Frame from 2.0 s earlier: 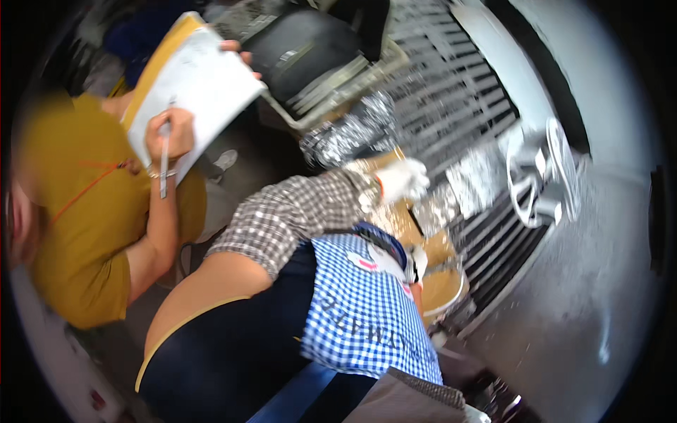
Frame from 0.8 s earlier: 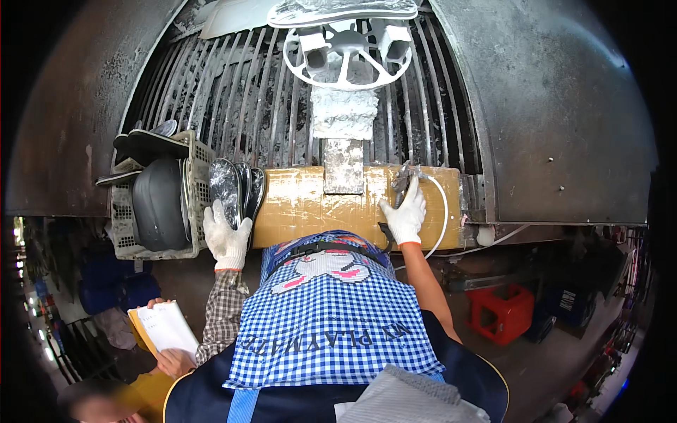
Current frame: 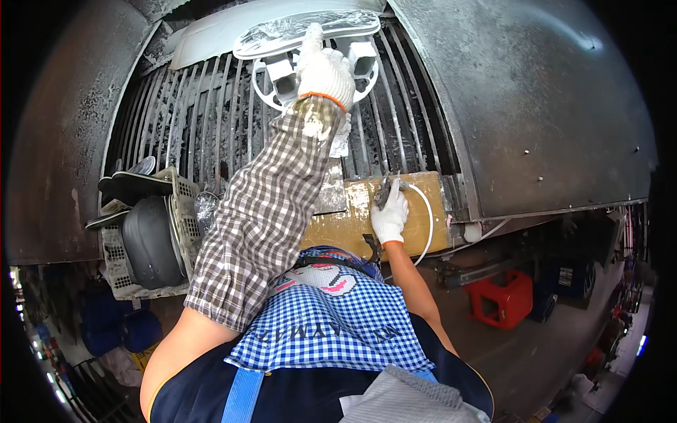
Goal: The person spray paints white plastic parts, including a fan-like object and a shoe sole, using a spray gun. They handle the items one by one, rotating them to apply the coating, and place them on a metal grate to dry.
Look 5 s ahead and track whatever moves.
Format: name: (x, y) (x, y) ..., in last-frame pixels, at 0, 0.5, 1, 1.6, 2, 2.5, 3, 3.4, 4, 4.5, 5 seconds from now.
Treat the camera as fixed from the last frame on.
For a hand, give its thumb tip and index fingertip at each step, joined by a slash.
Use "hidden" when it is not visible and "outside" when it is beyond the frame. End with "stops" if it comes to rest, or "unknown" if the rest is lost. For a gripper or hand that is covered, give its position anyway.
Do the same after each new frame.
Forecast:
white-painted shoe sole: (305, 33) (287, 15) (189, 87) (224, 159) (190, 153) stops
film-wrapped shoe sole: (207, 208) (207, 208) (207, 208) (207, 208) (207, 208) (207, 208) (207, 208) (207, 208) (219, 226) (210, 234) (210, 235)
metal spray gun: (384, 191) (388, 192) (391, 193) (397, 198) (399, 191) (399, 186) (398, 181) (397, 184) stops
left hand: (311, 26)/(323, 39) (285, 7)/(310, 10) (165, 95)/(169, 91) (222, 156)/(224, 155) (214, 151)/(224, 150) (241, 180)/(246, 176) (242, 183)/(243, 179) (239, 208)/(234, 202) (243, 267)/(209, 249) (226, 264)/(202, 260) (211, 266)/(208, 261)
right hand: (375, 204)/(399, 178) (377, 204)/(400, 175) (380, 206)/(401, 176) (386, 210)/(406, 179) (386, 206)/(406, 174) (390, 197)/(409, 164) (386, 199)/(404, 166) (384, 203)/(407, 172) (382, 201)/(406, 172) stops

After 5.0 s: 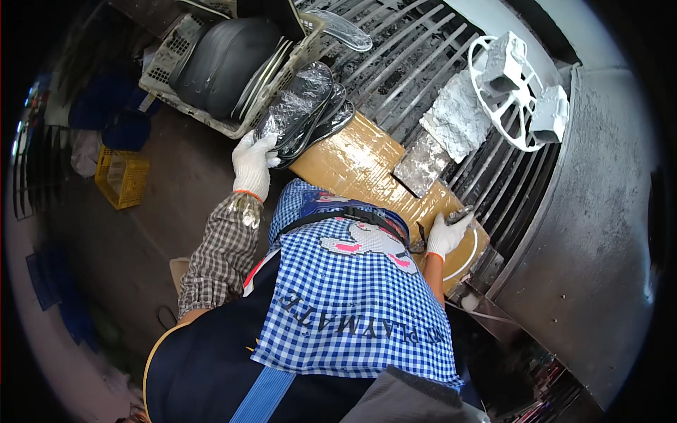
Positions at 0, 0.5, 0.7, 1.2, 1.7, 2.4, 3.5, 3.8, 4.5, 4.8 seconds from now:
film-wrapped shoe sole: (294, 108) (386, 99) (412, 120) (455, 141) (482, 155) (549, 60) (539, 67) (541, 70) (555, 85) (553, 82)
metal spray gun: (458, 216) (453, 216) (463, 217) (472, 221) (472, 221) (472, 221) (472, 221) (472, 221) (450, 214) (449, 213)
left hand: (272, 136)/(270, 128) (331, 109)/(338, 89) (362, 113)/(385, 97) (404, 124)/(442, 119) (443, 138)/(476, 135) (521, 9)/outside (507, 17)/(513, 13) (498, 6)/outside (550, 95)/(562, 81) (547, 92)/(553, 79)
right hand: (440, 215)/(474, 213) (432, 216)/(471, 217) (444, 212)/(480, 209) (442, 177)/(476, 157) (448, 186)/(484, 169) (475, 238)/(498, 241) (473, 238)/(496, 240) (464, 241)/(484, 243) (426, 215)/(461, 216) (428, 214)/(461, 213)

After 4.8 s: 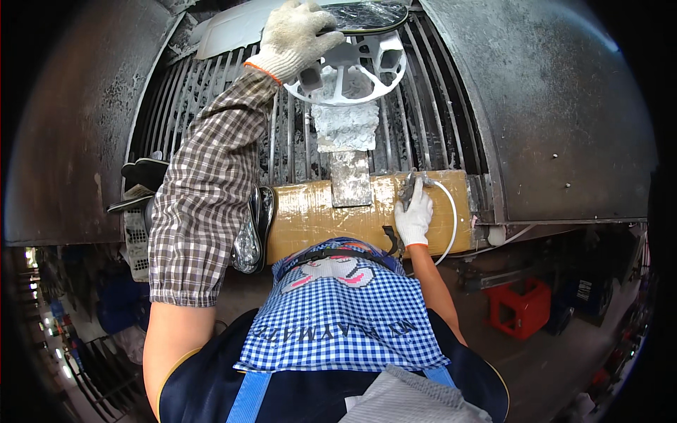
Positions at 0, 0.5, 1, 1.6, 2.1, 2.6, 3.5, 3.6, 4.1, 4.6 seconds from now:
film-wrapped shoe sole: (349, 18) (346, 19) (331, 22) stops
metal spray gun: (408, 189) (408, 188) (412, 186) (421, 187) (461, 192) (412, 139) (430, 153) (430, 155) (427, 147) (395, 121)
white spoked turntable wheel: (345, 62) (345, 62) (345, 62) (345, 62) (343, 61) (344, 63) (355, 51) (354, 51) (346, 58) (343, 60)
left hand: (339, 37)/(335, 21) (329, 32)/(333, 23) (292, 109)/(284, 103) (338, 127)/(346, 124) (342, 110)/(346, 100) (369, 121)/(374, 114) (366, 90)/(369, 88) (364, 89)/(366, 86) (354, 106)/(359, 103) (345, 103)/(355, 95)
right hand: (399, 204)/(421, 178) (400, 203)/(421, 174) (403, 196)/(423, 170) (414, 192)/(432, 169) (453, 188)/(470, 173) (423, 149)/(435, 114) (442, 138)/(450, 115) (438, 140)/(446, 116) (428, 149)/(443, 120) (393, 130)/(406, 95)

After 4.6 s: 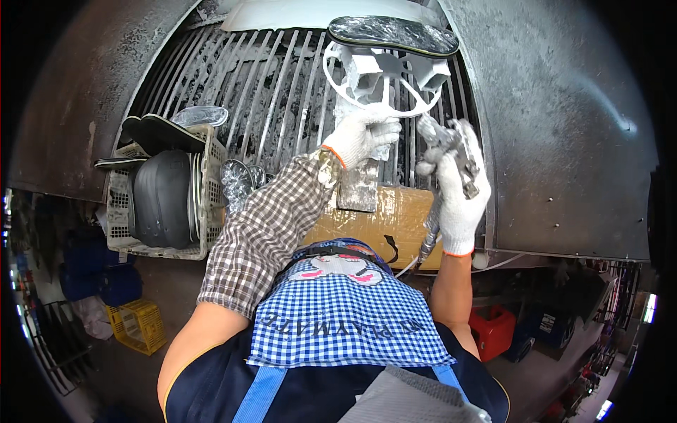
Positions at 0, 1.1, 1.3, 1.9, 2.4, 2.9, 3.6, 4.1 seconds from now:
film-wrapped shoe sole: (392, 35) (392, 36) (392, 35) (399, 36) (403, 37) (404, 39) (405, 45) (403, 45)
metal spray gun: (457, 151) (462, 102) (474, 106) (487, 114) (507, 124) (510, 136) (524, 154) (515, 146)
left hand: (381, 113)/(390, 108) (383, 118)/(391, 111) (381, 119)/(390, 111) (373, 118)/(382, 110) (358, 111)/(368, 106) (336, 103)/(347, 97) (325, 98)/(330, 92) (354, 113)/(362, 104)
right hand: (443, 156)/(456, 127) (448, 109)/(459, 83) (463, 111)/(474, 86) (475, 118)/(486, 93) (500, 124)/(506, 106) (505, 140)/(508, 119) (516, 158)/(522, 137) (514, 155)/(514, 131)

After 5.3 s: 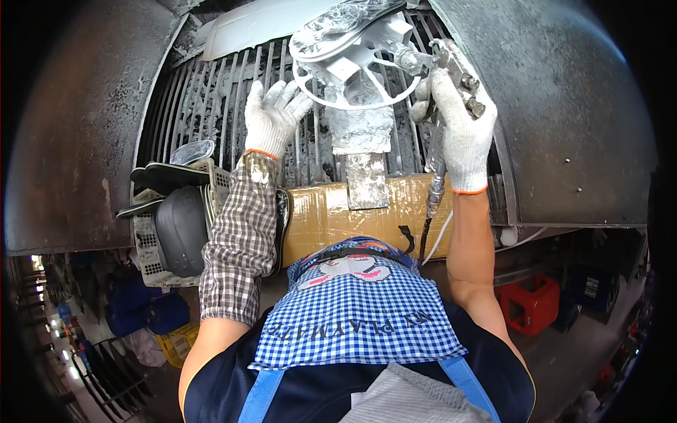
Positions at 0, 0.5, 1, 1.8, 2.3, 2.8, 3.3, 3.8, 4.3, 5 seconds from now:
film-wrapped shoe sole: (344, 23) (348, 23) (350, 22) (352, 20) (355, 19) (353, 18) (356, 23) (355, 31) (349, 30) (351, 22)
metal spray gun: (447, 71) (430, 71) (473, 62) (453, 63) (506, 84) (504, 89) (507, 108) (488, 119) (465, 66) (466, 73)
left hand: (255, 82)/(284, 83) (285, 99)/(314, 103) (295, 95)/(328, 100) (282, 95)/(318, 95) (265, 91)/(298, 92) (316, 93)/(349, 99) (287, 94)/(320, 96) (260, 88)/(288, 89) (290, 107)/(320, 110) (281, 96)/(316, 95)
right hand: (437, 76)/(435, 50) (411, 85)/(415, 51) (457, 63)/(465, 40) (436, 69)/(443, 43) (491, 81)/(500, 63) (492, 92)/(499, 68) (504, 112)/(502, 87) (479, 125)/(479, 89) (456, 72)/(453, 47) (454, 82)/(460, 52)

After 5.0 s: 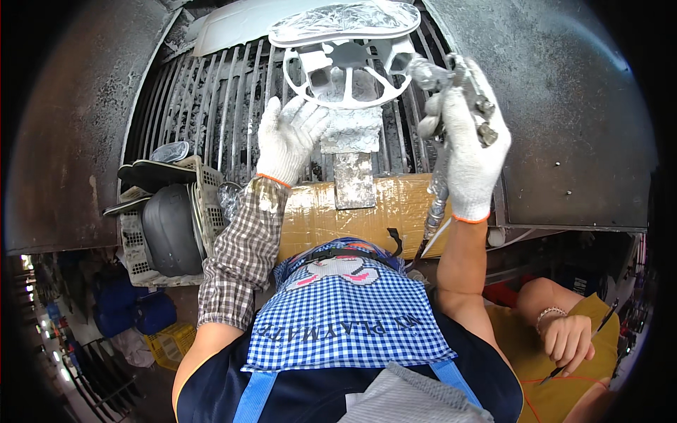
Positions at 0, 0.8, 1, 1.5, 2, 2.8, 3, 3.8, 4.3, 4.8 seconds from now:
film-wrapped shoe sole: (345, 22) (342, 23) (340, 22) (299, 16) (265, 130) (232, 128) stops
film-wrapped black shoe sole: (230, 200) (230, 200) (230, 200) (230, 200) (230, 200) (230, 200) (230, 200) (265, 190) (332, 19) (333, 23)
metal spray gun: (462, 87) (445, 171) (442, 177) (441, 185) (431, 188) (429, 192) (428, 193) (418, 196) stops
left hand: (271, 97)/(307, 96) (348, 25)/(355, 34) (371, 24)/(365, 22) (254, 38)/(252, 28) (261, 136)/(260, 132) (242, 141)/(240, 128) (243, 179)/(247, 156) (243, 170)/(240, 164) (251, 19)/(256, 14) (270, 29)/(277, 24)
right hand: (449, 97)/(457, 64) (432, 171)/(447, 151) (433, 178)/(447, 160) (431, 186)/(447, 168) (420, 193)/(434, 172) (418, 198)/(433, 178) (414, 197)/(429, 178) (406, 200)/(421, 182) stops

